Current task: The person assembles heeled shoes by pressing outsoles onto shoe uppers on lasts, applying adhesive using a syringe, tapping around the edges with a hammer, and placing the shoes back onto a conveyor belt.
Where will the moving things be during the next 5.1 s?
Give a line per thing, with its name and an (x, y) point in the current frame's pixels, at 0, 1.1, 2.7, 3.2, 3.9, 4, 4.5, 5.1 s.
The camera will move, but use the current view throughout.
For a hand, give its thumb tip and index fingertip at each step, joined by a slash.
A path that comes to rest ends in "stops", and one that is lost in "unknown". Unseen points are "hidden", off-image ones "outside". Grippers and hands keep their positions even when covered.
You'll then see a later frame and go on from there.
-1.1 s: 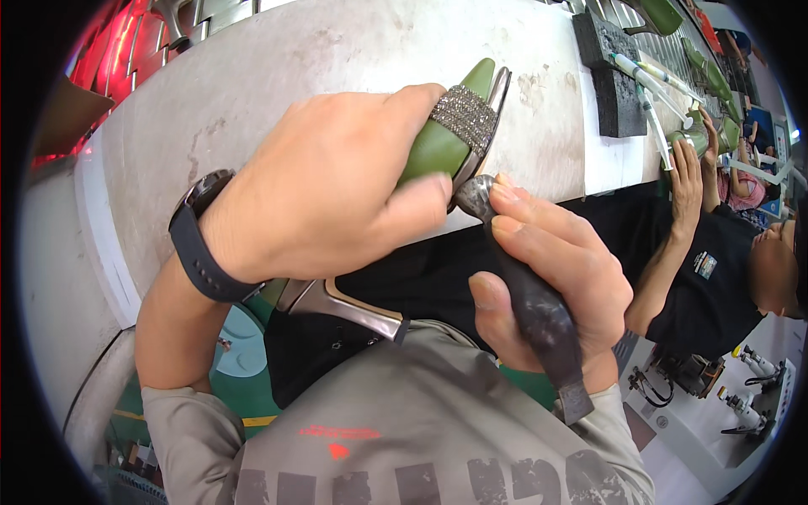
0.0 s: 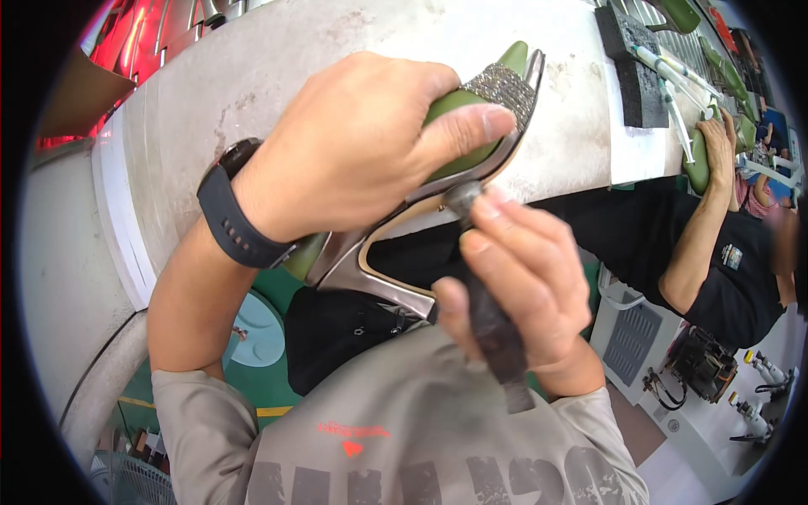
silver high-heeled shoe on green last: (410, 192) (409, 204) (426, 233) (379, 166) (371, 156) (370, 154) (370, 154) (375, 147)
dark cobbler's hammer: (492, 309) (617, 217) (675, 395) (593, 282) (509, 401) (511, 393) (546, 348) (575, 298)
left hand: (479, 117)/(431, 118) (475, 179)/(445, 91) (529, 306)/(633, 253) (425, 217)/(423, 181) (454, 231)/(436, 187) (449, 227)/(440, 192) (429, 229)/(441, 201) (421, 220)/(432, 195)
right hand: (448, 265)/(473, 233) (593, 184)/(581, 152) (631, 478)/(639, 364) (562, 297)/(562, 242) (454, 405)/(482, 357) (458, 402)/(488, 352) (485, 366)/(516, 302) (515, 328)/(526, 250)

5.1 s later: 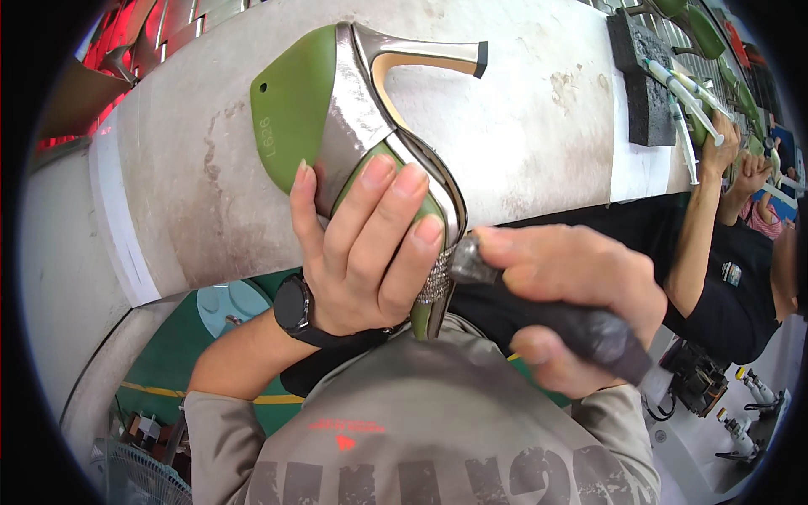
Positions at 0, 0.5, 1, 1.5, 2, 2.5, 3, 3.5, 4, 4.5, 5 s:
silver high-heeled shoe on green last: (379, 158) (380, 162) (372, 172) (366, 177) (364, 163) (375, 173) (310, 273) (430, 337) (436, 342) (430, 343) (412, 325)
dark cobbler's hammer: (562, 322) (561, 318) (583, 157) (532, 37) (533, 85) (520, 66) (576, 109) stops
left hand: (421, 231)/(433, 212) (428, 244)/(438, 219) (436, 254)/(444, 237) (433, 259)/(443, 240) (384, 219)/(351, 33) (381, 213)/(393, 63) (113, 403)/(418, 35) (358, 250)/(442, 241) (402, 281)/(452, 257) (426, 309)/(444, 259) (402, 354)/(398, 221)
right hand: (502, 347)/(519, 273) (511, 339)/(527, 274) (556, 148)/(522, 150) (440, 60)/(443, 93) outside/(496, 32) outside/(464, 10) (541, 326)/(513, 204) (419, 438)/(481, 311) (434, 446)/(488, 319) (437, 447)/(489, 319) (464, 426)/(465, 276)

